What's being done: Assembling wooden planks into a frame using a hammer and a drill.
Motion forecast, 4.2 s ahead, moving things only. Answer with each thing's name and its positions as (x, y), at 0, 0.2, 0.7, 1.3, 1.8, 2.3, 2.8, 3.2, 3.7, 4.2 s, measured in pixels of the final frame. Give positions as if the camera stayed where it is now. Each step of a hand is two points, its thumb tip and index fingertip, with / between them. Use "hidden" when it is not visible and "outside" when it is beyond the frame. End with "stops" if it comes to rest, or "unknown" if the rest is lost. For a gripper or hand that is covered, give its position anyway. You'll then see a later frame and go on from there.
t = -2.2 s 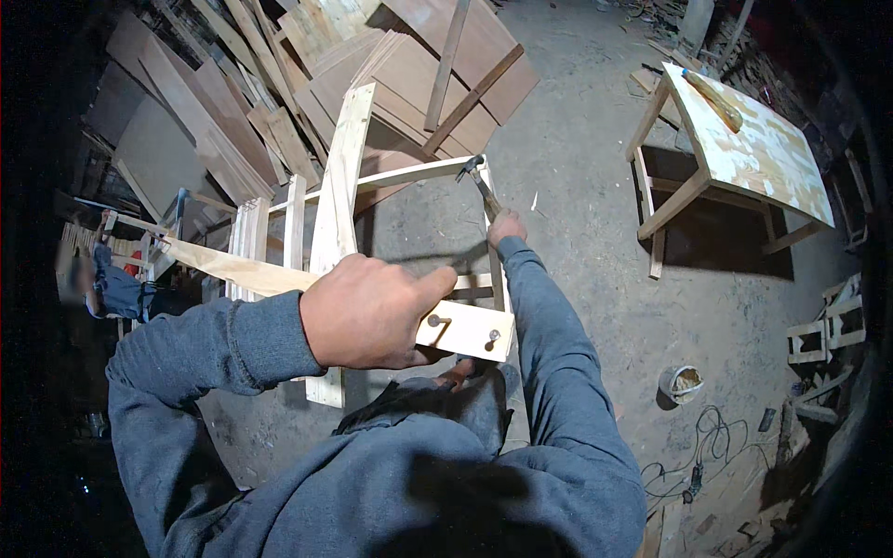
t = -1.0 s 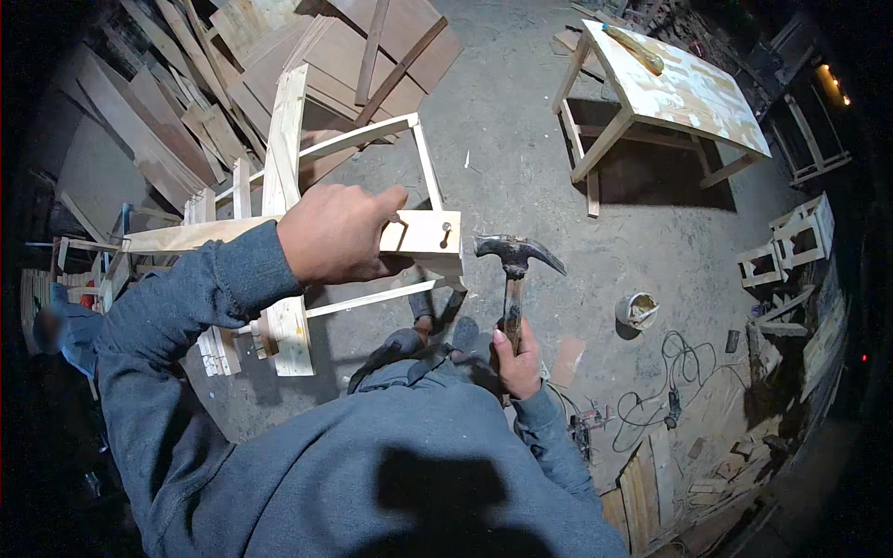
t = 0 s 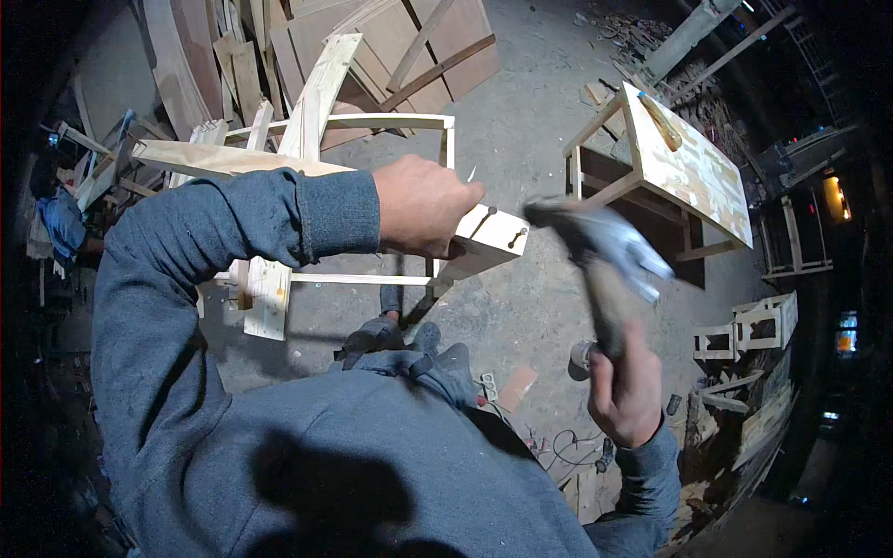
L-shaped wooden plank assembly: (453, 223) (455, 223) (463, 211) (468, 202) (472, 194) (469, 185) (468, 185) (466, 189) (442, 195) (449, 189)
claw hammer: (603, 279) (621, 272) (601, 269) (605, 251) (571, 263) (539, 312) (501, 292) (594, 239) (570, 252) (752, 365)
left hand: (443, 238)/(453, 202) (440, 237)/(454, 201) (444, 227)/(461, 190) (445, 215)/(463, 184) (453, 218)/(458, 183) (462, 219)/(465, 177) (459, 216)/(462, 174) (459, 222)/(475, 171) (451, 172)/(404, 171) (467, 160)/(401, 176)
right hand: (597, 353)/(605, 325) (611, 360)/(624, 329) (600, 345)/(609, 336) (605, 333)/(614, 322) (576, 334)/(588, 326) (558, 330)/(569, 323) (539, 311)/(544, 302) (595, 314)/(604, 299) (574, 323)/(592, 309) (717, 376)/(727, 330)

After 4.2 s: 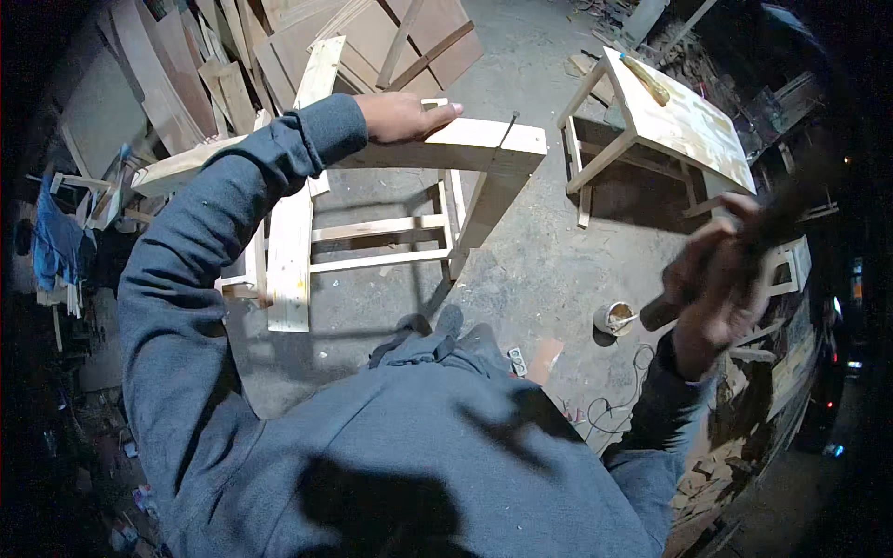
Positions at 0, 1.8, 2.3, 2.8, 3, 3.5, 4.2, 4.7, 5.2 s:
L-shaped wooden plank assembly: (453, 144) (455, 151) (405, 231) (400, 205) (374, 124) (277, 284) (374, 362) (386, 359) (356, 356)
claw hammer: (760, 230) (569, 170) (659, 214) (531, 249) (468, 236) (456, 239) (460, 279) stops
left hand: (466, 112)/(407, 141) (462, 118)/(411, 147) (383, 280)/(359, 176) (324, 273)/(322, 135) (300, 207)/(276, 185) (247, 314)/(244, 333) (359, 375)/(347, 370) (376, 368)/(372, 363) (354, 366)/(343, 358)
right hand: (731, 244)/(728, 206) (574, 224)/(576, 224) (631, 242)/(623, 243) (526, 280)/(536, 262) (478, 278)/(481, 246) (465, 280)/(464, 249) (440, 413)/(450, 411) (460, 416)/(462, 415) (499, 374)/(502, 367)

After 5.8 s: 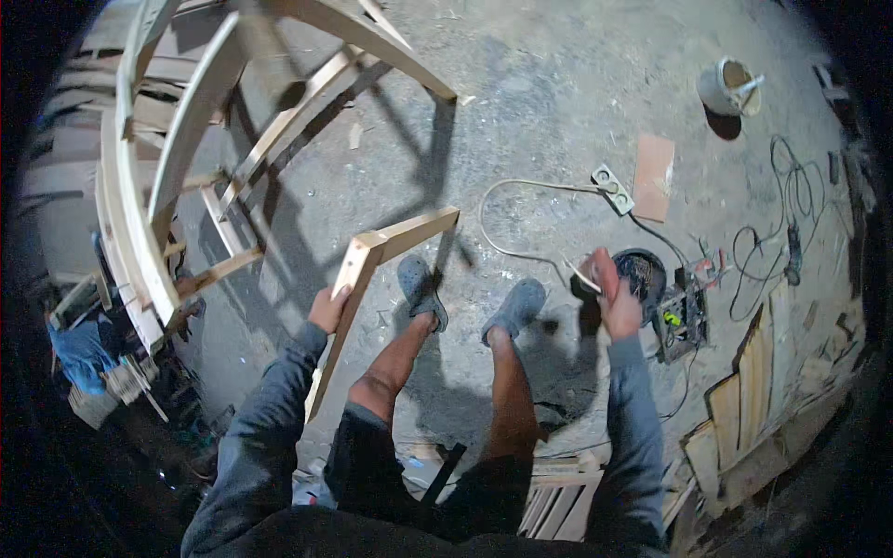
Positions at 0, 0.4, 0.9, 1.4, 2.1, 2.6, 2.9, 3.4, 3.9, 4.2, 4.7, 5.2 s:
L-shaped wooden plank assembly: (356, 268) (381, 269) (415, 312) (421, 317) (418, 316) (426, 313) (433, 316) stops
red corded drill: (603, 276) (617, 410) (431, 455) (407, 443) (412, 432) (409, 424) (409, 422) (405, 420) (409, 406) (408, 399) (411, 393) (391, 413)
left hand: (347, 286)/(348, 294) (370, 291)/(368, 291) (408, 330)/(395, 323) (414, 336)/(403, 327) (413, 334)/(403, 327) (415, 345)/(406, 324) (419, 343)/(407, 322) (421, 343)/(410, 322) (419, 342)/(408, 322) (419, 342)/(410, 328) stops
right hand: (601, 299)/(620, 291) (561, 456)/(590, 429) (437, 511)/(448, 484) (419, 504)/(427, 474) (416, 497)/(428, 469) (414, 488)/(434, 461) (420, 491)/(440, 462) (411, 483)/(434, 448) (416, 471)/(437, 426) (413, 466)/(437, 429) (419, 458)/(440, 426) (397, 473)/(417, 435)

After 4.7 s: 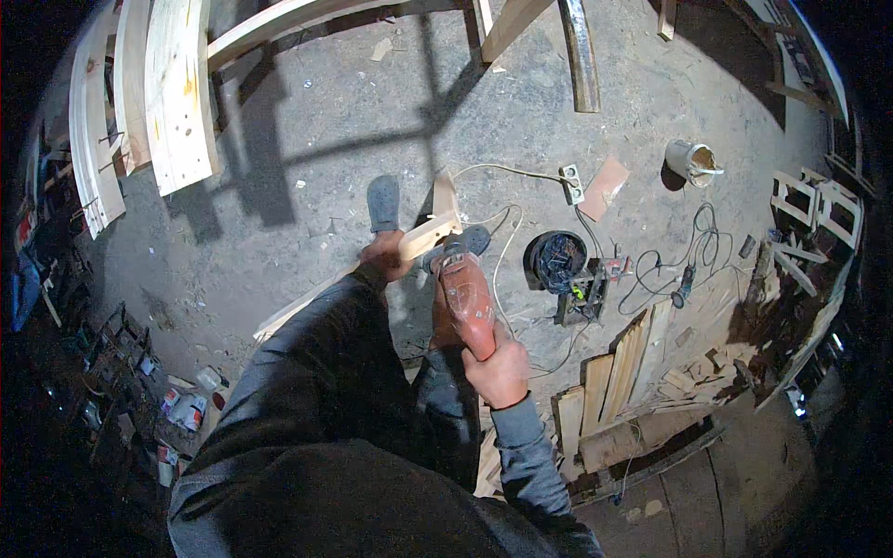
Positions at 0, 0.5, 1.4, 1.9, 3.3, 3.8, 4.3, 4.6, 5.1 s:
L-shaped wooden plank assembly: (427, 236) (424, 239) (423, 241) (429, 237) (429, 236) (427, 237) (424, 236) (418, 228) (421, 209)
red corded drill: (466, 297) (457, 317) (454, 349) (451, 345) (457, 327) (458, 313) (454, 314) (445, 320) (521, 384)
left hand: (410, 258)/(404, 242) (408, 259)/(400, 243) (407, 255)/(400, 245) (410, 257)/(402, 241) (412, 256)/(403, 241) (412, 255)/(404, 241) (413, 252)/(400, 237) (404, 255)/(395, 237) (396, 247)/(390, 226)
right hand: (470, 349)/(486, 324) (455, 362)/(476, 329) (453, 392)/(470, 368) (449, 388)/(471, 358) (456, 368)/(476, 338) (457, 354)/(473, 324) (450, 354)/(468, 320) (423, 352)/(450, 326) (468, 411)/(486, 384)

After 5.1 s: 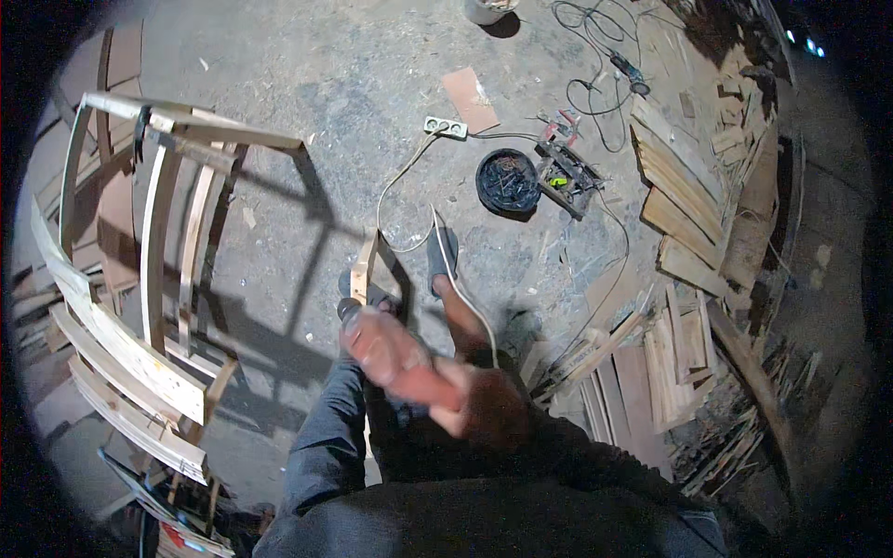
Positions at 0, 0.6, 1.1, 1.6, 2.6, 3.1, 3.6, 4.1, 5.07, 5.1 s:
L-shaped wooden plank assembly: (361, 276) (313, 288) (280, 287) (293, 303) (332, 283) (231, 371) (309, 352) (342, 363) (236, 381) (215, 398)
red corded drill: (393, 356) (530, 279) (494, 278) (501, 271) stops
left hand: (372, 316)/(360, 307) (328, 316)/(316, 314) (292, 336)/(278, 327) (302, 340)/(289, 330) (341, 325)/(321, 301) (253, 427)/(238, 383) (326, 388)/(311, 364) (349, 378)/(331, 371) (262, 455)/(236, 406) (245, 475)/(220, 423)
right hand: (431, 401)/(434, 365) (535, 299)/(530, 287) (489, 298)/(487, 290) (508, 203)/(510, 205) (510, 241)/(507, 237) (457, 205)/(459, 213) (462, 224)/(463, 228) (414, 230)/(414, 225) (554, 236)/(552, 237) (553, 232)/(552, 233)

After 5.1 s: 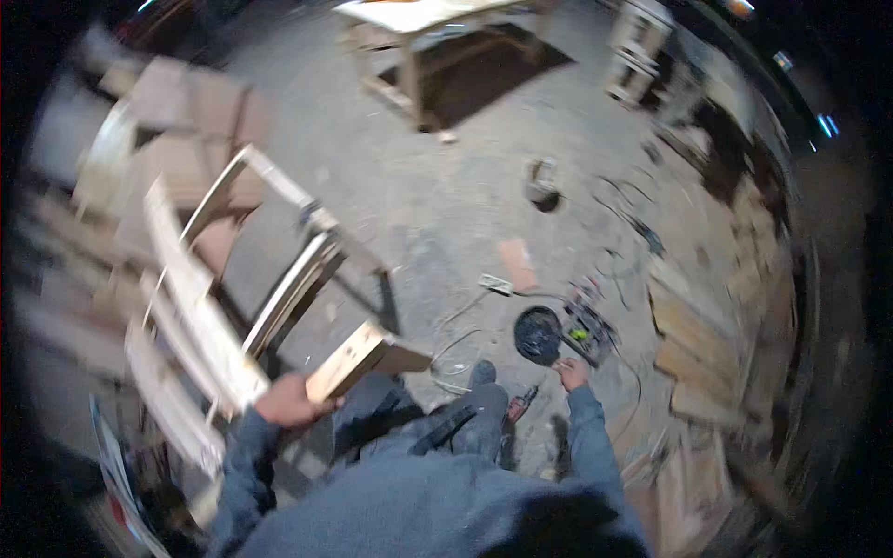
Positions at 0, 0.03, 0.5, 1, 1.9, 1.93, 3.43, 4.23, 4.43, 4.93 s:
L-shaped wooden plank assembly: (343, 364) (333, 362) (207, 261) (192, 230) (180, 218) (179, 215) (182, 207) stops
long metal nail: hidden hidden hidden (339, 169) (213, 134) (200, 135) (147, 160) (157, 168) (164, 163) (207, 155)
left hand: (339, 406)/(329, 383) (327, 406)/(318, 383) (201, 301)/(203, 286) (183, 274)/(186, 264) (168, 258)/(171, 256) (168, 256)/(171, 255) (171, 244)/(172, 240) (171, 244)/(172, 242) (170, 241)/(169, 241) (169, 245)/(167, 248)
right hand: (554, 364)/(554, 365) (552, 359)/(552, 361) (441, 274)/(446, 282) (346, 147)/(350, 149) (217, 95)/(222, 100) (203, 94)/(209, 100) (135, 151)/(130, 164) (152, 157)/(146, 172) (158, 157)/(154, 167) (205, 67)/(211, 36)

